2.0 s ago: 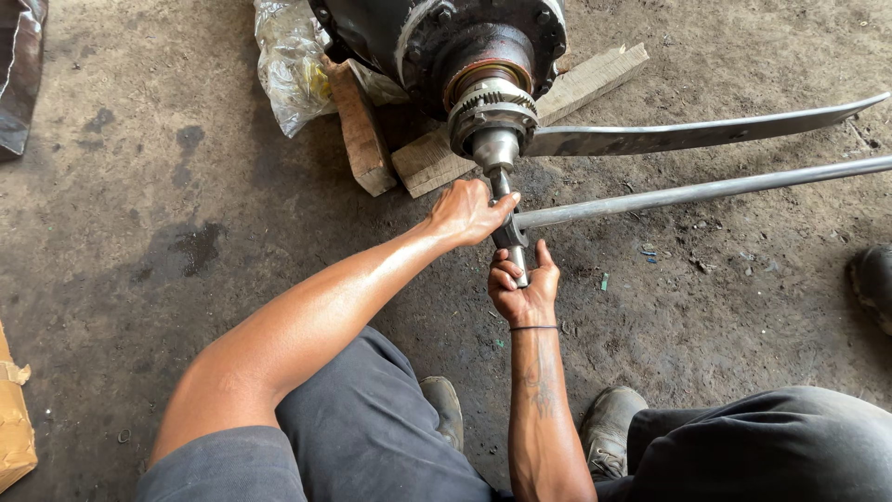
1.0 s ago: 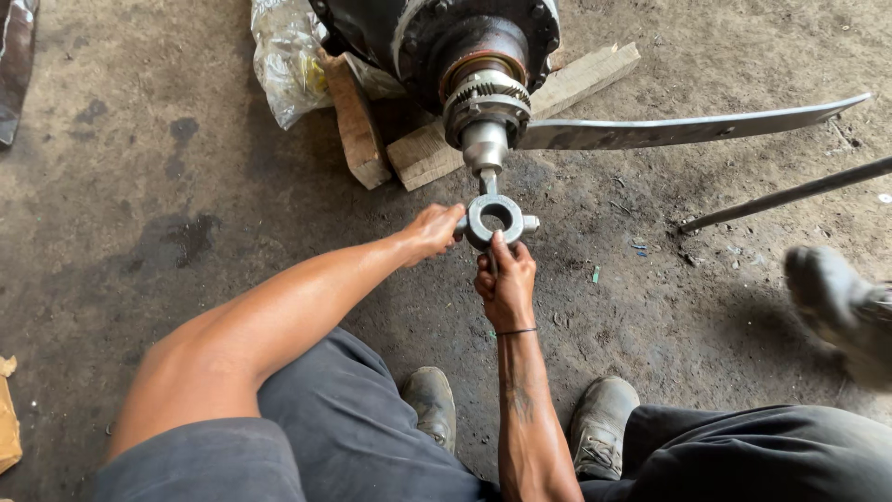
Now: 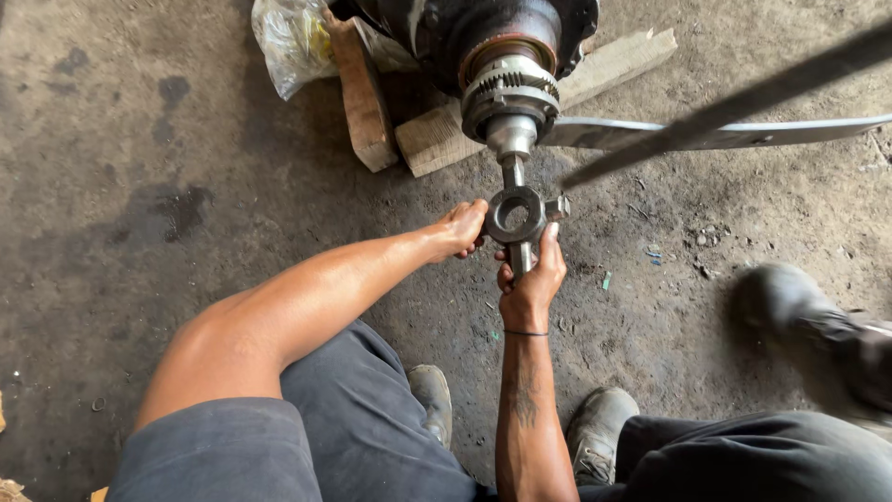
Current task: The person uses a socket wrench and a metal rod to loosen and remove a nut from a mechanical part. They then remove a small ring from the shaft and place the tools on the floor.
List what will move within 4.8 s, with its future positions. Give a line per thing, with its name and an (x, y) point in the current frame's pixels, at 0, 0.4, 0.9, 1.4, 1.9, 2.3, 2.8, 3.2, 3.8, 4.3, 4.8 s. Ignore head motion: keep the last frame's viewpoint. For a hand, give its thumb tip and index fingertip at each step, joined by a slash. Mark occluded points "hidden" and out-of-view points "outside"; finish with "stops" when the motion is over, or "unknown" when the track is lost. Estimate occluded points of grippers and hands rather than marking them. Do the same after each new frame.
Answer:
cross-shaped metal wrench with ring center: (516, 216) (514, 217) (514, 216) (517, 215) (520, 216) (520, 215) (520, 215) (520, 214) (508, 217) (488, 219) (496, 216)
long metal rod: (732, 109) (732, 109) (732, 109) (732, 109) (732, 109) (713, 123) (709, 137) (706, 136) (707, 168) (712, 167) (727, 165)
left hand: (481, 202)/(482, 229) (483, 192)/(482, 230) (484, 188)/(479, 231) (488, 187)/(483, 232) (490, 188)/(482, 233) (483, 181)/(474, 227) (483, 184)/(472, 231) (485, 184)/(475, 233) (478, 176)/(458, 230) (475, 194)/(447, 225) (448, 231)/(423, 211)
right hand: (558, 227)/(525, 231) (572, 230)/(528, 230) (573, 231)/(526, 233) (578, 229)/(528, 231) (582, 232)/(529, 232) (580, 236)/(526, 235) (578, 237)/(522, 234) (577, 237)/(522, 235) (559, 239)/(508, 236) (529, 242)/(484, 237) (544, 238)/(495, 235)

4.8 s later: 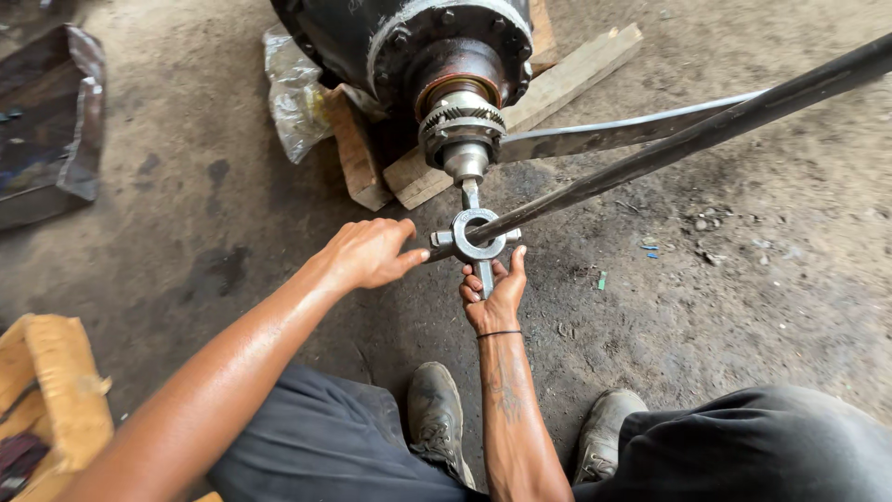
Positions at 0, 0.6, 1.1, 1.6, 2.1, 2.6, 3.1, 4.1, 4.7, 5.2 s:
cross-shaped metal wrench with ring center: (478, 234) (499, 233) (492, 236) (489, 236) (479, 239) (480, 233) (487, 242) stops
large silver socket: (466, 162) (484, 158) (481, 159) (476, 161) stops
long metal rod: (662, 153) (650, 210) (650, 210) (714, 191) (822, 227) stops
left hand: (421, 256)/(402, 242) (416, 203)/(413, 200) (425, 206)/(421, 201) (467, 209)/(439, 229) (481, 226)/(441, 238) (485, 224)/(461, 231) (484, 238)/(463, 241) (474, 230)/(462, 242) (481, 231)/(464, 257) (490, 256)/(477, 262)
right hand: (528, 248)/(480, 252) (548, 251)/(497, 263) (538, 254)/(490, 260) (534, 254)/(487, 263) (505, 252)/(480, 262) (498, 246)/(483, 255) (494, 251)/(481, 273) (483, 247)/(487, 259) (493, 242)/(493, 254) (512, 237)/(493, 253)

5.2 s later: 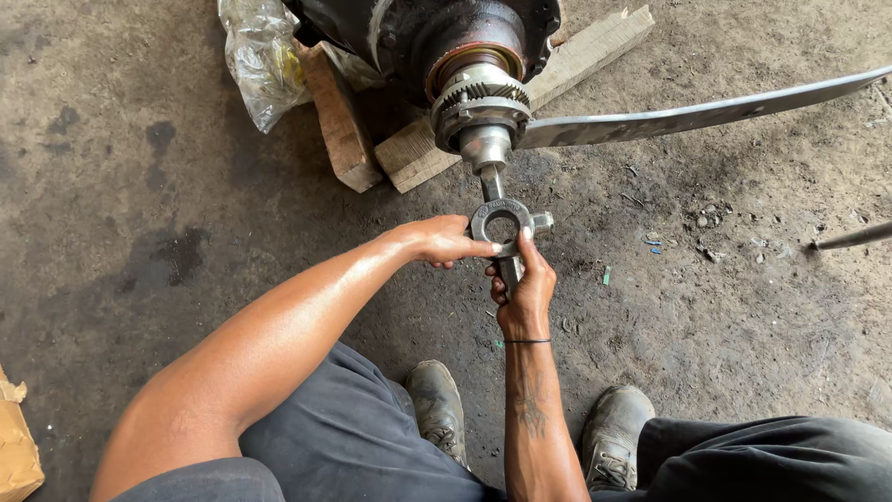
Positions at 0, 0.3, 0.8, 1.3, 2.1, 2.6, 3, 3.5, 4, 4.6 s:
cross-shaped metal wrench with ring center: (502, 227) (501, 228) (500, 229) (487, 229) (475, 231) (500, 231) (502, 233) (507, 233) (496, 238) (548, 238)
large silver socket: (485, 148) (485, 146) (487, 147) (488, 144) (480, 144) (494, 146) (487, 150) (487, 150) (485, 150) (599, 127)
left hand: (502, 250)/(480, 254) (500, 258)/(467, 260) (500, 257)/(483, 249) (481, 257)/(441, 239) (463, 253)/(431, 235) (495, 263)/(486, 246) (498, 264)/(469, 245) (497, 268)/(473, 261) (483, 274)/(444, 260) (497, 254)/(476, 231)
right hand: (529, 231)/(505, 246) (528, 231)/(504, 247) (527, 232)/(503, 247) (515, 232)/(496, 249) (511, 229)/(491, 248) (524, 235)/(504, 251) (530, 233)/(503, 253) (511, 237)/(502, 254) (499, 246)/(490, 265) (545, 245)/(524, 257)

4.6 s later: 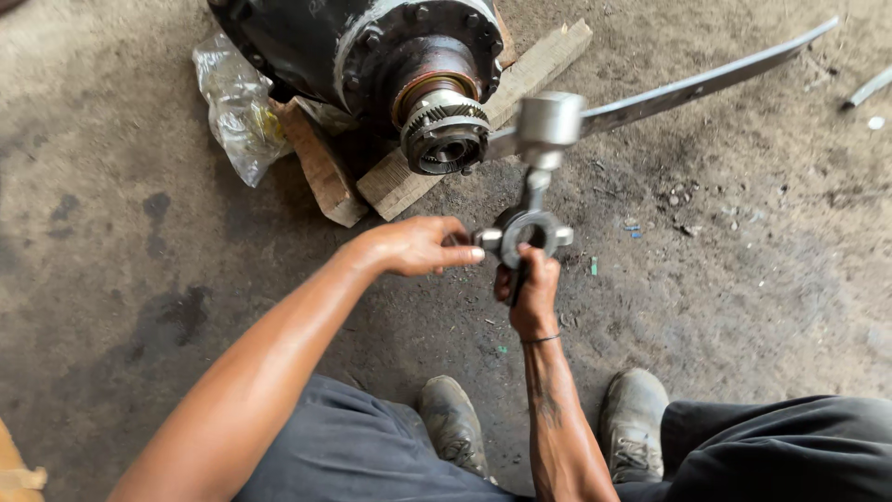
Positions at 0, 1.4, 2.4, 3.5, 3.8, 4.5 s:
cross-shaped metal wrench with ring center: (528, 237) (545, 217) (582, 143) (529, 238) (530, 239) (474, 277)
large silver socket: (549, 125) (542, 122) (654, 18) (541, 118) stops
left hand: (481, 257)/(460, 242) (452, 277)/(445, 254) (447, 286)/(448, 263) (451, 277)/(449, 252) (472, 245)/(468, 202) (485, 223)/(489, 193)
right hand: (526, 244)/(510, 259) (544, 227)/(532, 238) (595, 160)/(564, 169) (535, 243)/(528, 258) (532, 242)/(519, 252) (462, 274)/(454, 309)

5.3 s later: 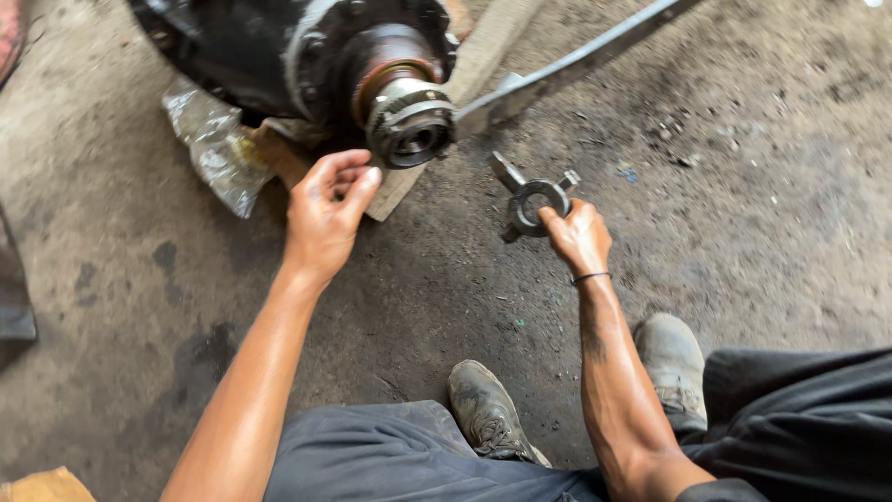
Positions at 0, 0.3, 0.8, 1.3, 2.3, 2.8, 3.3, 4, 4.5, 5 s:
cross-shaped metal wrench with ring center: (538, 206) (591, 212) (561, 214) (559, 228) (544, 245) (540, 237) stops
left hand: (376, 177)/(368, 158) (387, 175)/(381, 159) (410, 162)/(399, 148) (414, 166)/(403, 150) (422, 131)/(396, 114) (399, 120)/(377, 120) (328, 136)/(331, 169) (316, 156)/(323, 173) (317, 164)/(317, 174) (318, 168)/(297, 161)
right hand: (545, 210)/(558, 218) (587, 215)/(601, 232) (561, 221)/(578, 233) (562, 235)/(580, 239) (555, 244)/(571, 249) (500, 167)/(504, 162) (450, 134)/(451, 132) (454, 152)/(451, 122) (447, 163)/(449, 130) (456, 163)/(451, 121)

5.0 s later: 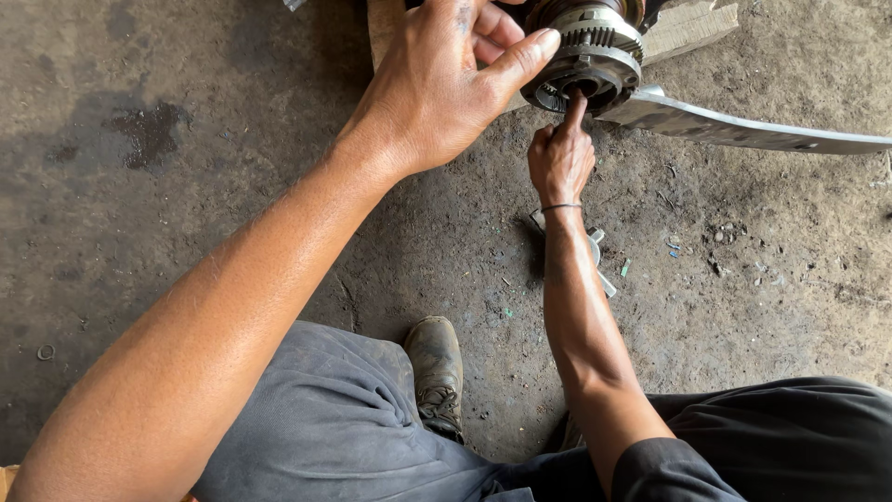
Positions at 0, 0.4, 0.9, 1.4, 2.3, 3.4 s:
left hand: (545, 41)/(512, 9) (538, 42)/outside (530, 58)/(508, 6) (524, 62)/(504, 12) (500, 67)/(478, 21) (554, 45)/(540, 3)
right hand: (553, 130)/(585, 87) (569, 123)/(589, 103) (552, 118)/(573, 82) (556, 123)/(577, 95) (556, 147)/(555, 144) (589, 173)/(583, 169)

